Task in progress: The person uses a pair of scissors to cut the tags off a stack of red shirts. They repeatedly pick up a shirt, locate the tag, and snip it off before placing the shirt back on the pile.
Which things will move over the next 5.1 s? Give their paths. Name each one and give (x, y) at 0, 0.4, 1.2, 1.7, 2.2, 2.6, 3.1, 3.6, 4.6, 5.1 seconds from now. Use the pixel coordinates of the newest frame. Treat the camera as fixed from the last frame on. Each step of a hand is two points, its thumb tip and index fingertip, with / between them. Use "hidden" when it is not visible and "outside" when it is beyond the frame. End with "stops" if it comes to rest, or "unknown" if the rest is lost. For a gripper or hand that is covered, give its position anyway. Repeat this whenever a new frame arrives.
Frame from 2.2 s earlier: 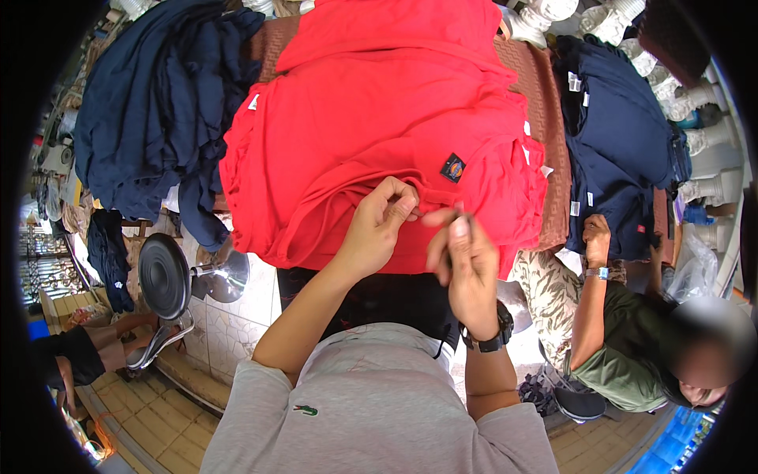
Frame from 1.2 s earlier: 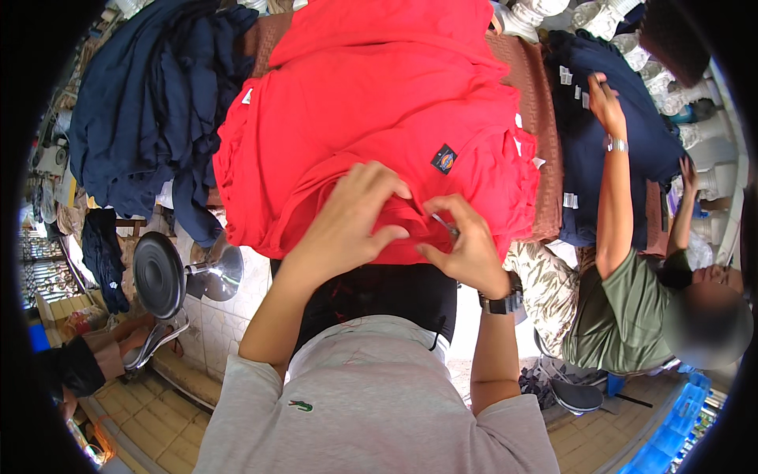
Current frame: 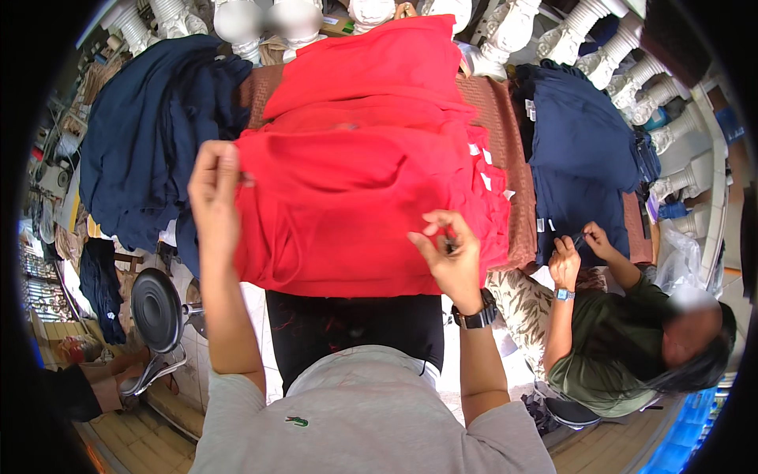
small black thread snips: (449, 243) (482, 223) (503, 258) (476, 216) (478, 225) (434, 250) (433, 249) (436, 288) (407, 269) (426, 257)
red shirt: (343, 196) (356, 206) (377, 222) (333, 212) (345, 207) (348, 217) stops
left hand: (240, 146)/(249, 156) (398, 198)/(390, 174) (347, 127)/(342, 114) (407, 210)/(400, 201) (393, 216)/(400, 182) (390, 253)/(386, 201) (383, 237)/(390, 228) (388, 250)/(398, 239) (394, 260)/(389, 257) (386, 249)/(383, 239)
right hand: (415, 235)/(427, 220) (452, 215)/(462, 210) (472, 250)/(481, 243) (459, 212)/(467, 202) (459, 216)/(468, 209) (407, 238)/(415, 219) (410, 249)/(412, 255) (406, 283)/(408, 282) (418, 253)/(400, 283) (411, 248)/(410, 236)

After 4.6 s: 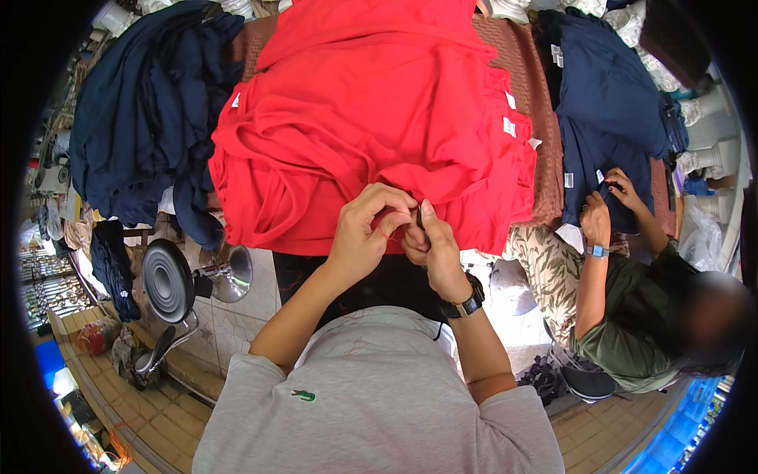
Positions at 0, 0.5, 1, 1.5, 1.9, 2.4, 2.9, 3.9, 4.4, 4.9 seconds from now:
small black thread snips: (420, 223) (442, 210) (451, 218) (406, 231) (411, 221) (438, 223) (423, 231) (422, 232) (443, 206) (432, 202)
red shirt: (349, 168) (346, 167) (342, 166) (334, 167) (331, 161) (334, 165) stops
left hand: (405, 213)/(399, 209) (395, 200)/(392, 189) (388, 195)/(384, 196) (389, 205)/(386, 208) (387, 202)/(385, 200) (400, 205)/(397, 197) (382, 188)/(388, 193) (387, 198)/(384, 185) (400, 204)/(398, 190) (390, 191)/(389, 194)
right hand: (432, 205)/(413, 239) (424, 199)/(423, 186) (425, 194)/(431, 197) (413, 204)/(390, 240) (412, 201)/(402, 238) (412, 205)/(413, 196) (425, 202)/(413, 228) (428, 201)/(417, 239) (418, 191)/(418, 193) (426, 200)/(428, 185)

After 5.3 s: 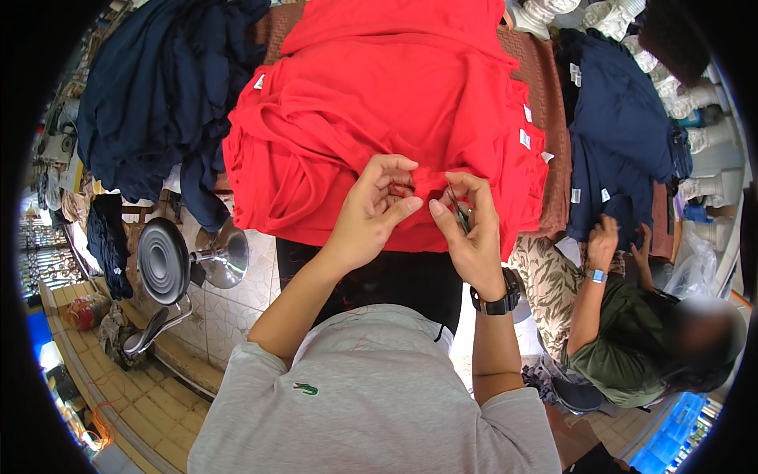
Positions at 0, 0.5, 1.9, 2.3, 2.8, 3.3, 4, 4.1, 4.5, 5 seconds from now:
small black thread snips: (459, 212) (458, 212) (421, 213) (475, 235) (449, 213) (474, 203) (481, 214) (472, 211) (471, 203) (469, 204)
red shirt: (353, 158) (354, 157) (352, 157) (353, 159) (351, 155) (354, 156) (349, 149) (348, 148) (363, 150) (369, 152)
left hand: (418, 192)/(412, 172) (413, 191)/(408, 188) (408, 193)/(406, 195) (349, 276)/(350, 276) (398, 184)/(403, 162) (368, 209)/(350, 204) (414, 177)/(429, 165) (419, 170)/(427, 159) (440, 190)/(439, 175) (434, 176)/(430, 177)
right hand: (436, 202)/(448, 182) (434, 198)/(440, 195) (423, 199)/(414, 229) (437, 224)/(456, 227) (418, 197)/(445, 197) (447, 190)/(459, 175) (445, 198)/(454, 192) (442, 202)/(441, 197) (449, 196)/(442, 183) (445, 195)/(443, 186)

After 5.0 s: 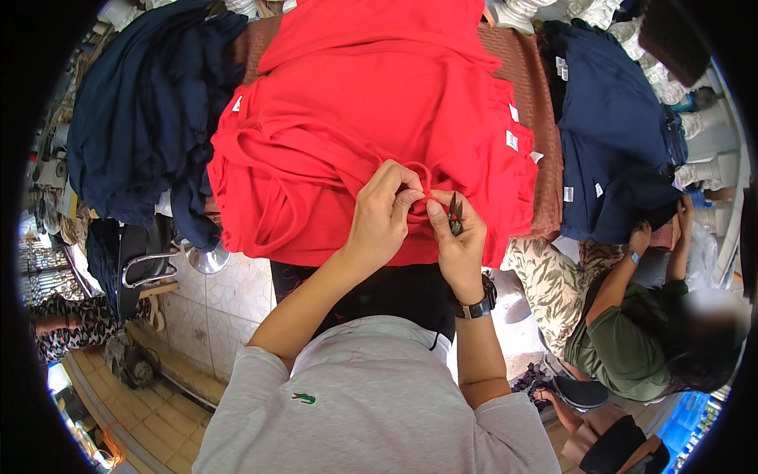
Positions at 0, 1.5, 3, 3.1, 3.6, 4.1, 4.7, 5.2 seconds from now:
small black thread snips: (455, 214) (447, 233) (428, 226) (428, 227) (453, 246) (454, 220) (458, 229) (424, 249)
left hand: (417, 188)/(412, 190) (395, 215)/(408, 196) (396, 220)/(397, 212) (394, 221)/(396, 213) (360, 230)/(361, 224) (418, 211)/(416, 192) (407, 201)/(403, 204) (408, 207)/(406, 213)
right hand: (429, 206)/(427, 197) (413, 223)/(426, 216) (413, 228)/(417, 219) (412, 229)/(416, 219) (410, 245)/(437, 225) (426, 218)/(425, 209) (437, 216)/(432, 218) (435, 229)/(406, 247)

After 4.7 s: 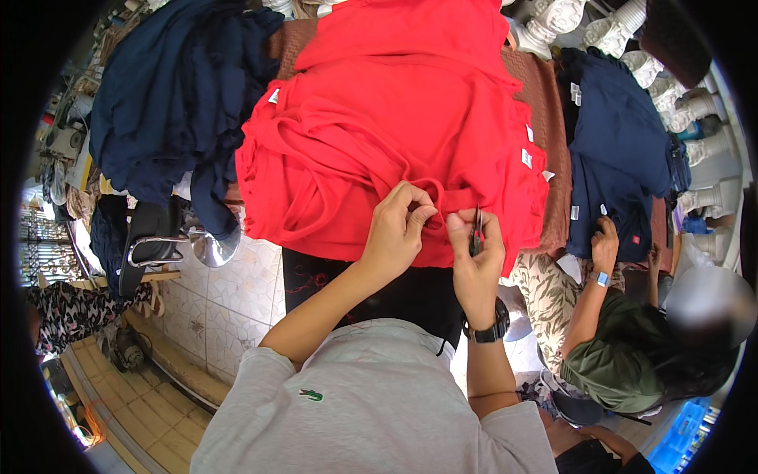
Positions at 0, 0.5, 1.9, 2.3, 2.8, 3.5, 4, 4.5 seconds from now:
small black thread snips: (476, 233) (442, 251) (483, 249) (475, 206) (521, 194) (404, 140) (514, 133) (427, 149)
red shirt: (367, 169) (366, 171) (368, 170) (367, 170) (384, 166) (356, 162) (368, 160) (361, 168)
left hand: (429, 205)/(426, 207) (429, 210)/(427, 217) (405, 242)/(404, 234) (430, 225)/(438, 173) (380, 182)/(362, 151) (289, 133)/(251, 116) (315, 134)/(291, 106) (329, 141)/(314, 114)
right hand: (458, 219)/(452, 222) (454, 232)/(424, 248) (462, 240)/(462, 254) (448, 206)/(447, 194) (488, 181)/(499, 182) (388, 136)/(396, 118) (478, 120)/(488, 117) (376, 146)/(384, 139)

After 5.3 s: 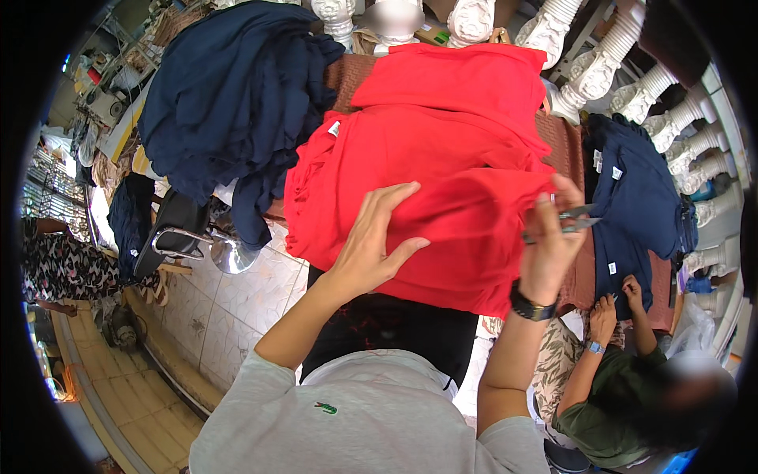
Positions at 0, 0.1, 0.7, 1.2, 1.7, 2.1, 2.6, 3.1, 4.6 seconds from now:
small black thread snips: (568, 222) (590, 219) (457, 263) (421, 269) (416, 271) (421, 272) (431, 271) (400, 285) (435, 279)
red shirt: (468, 216) (480, 214) (466, 220) (466, 223) (467, 226) (464, 230) (465, 232) (466, 225) (468, 225)
left hand: (423, 244)/(415, 182) (404, 247)/(392, 193) (373, 252)/(363, 216) (376, 226)/(371, 226) (365, 244)/(364, 240) (388, 249)/(382, 246) (399, 250)/(393, 249) (389, 249)/(389, 249) (398, 245)/(396, 246)
right hand: (536, 194)/(551, 177) (563, 190)/(576, 177) (430, 253)/(433, 244) (394, 265)/(403, 251) (388, 266)/(391, 251) (396, 265)/(394, 249) (410, 264)/(408, 247) (410, 265)/(387, 289) (416, 262)/(414, 266)

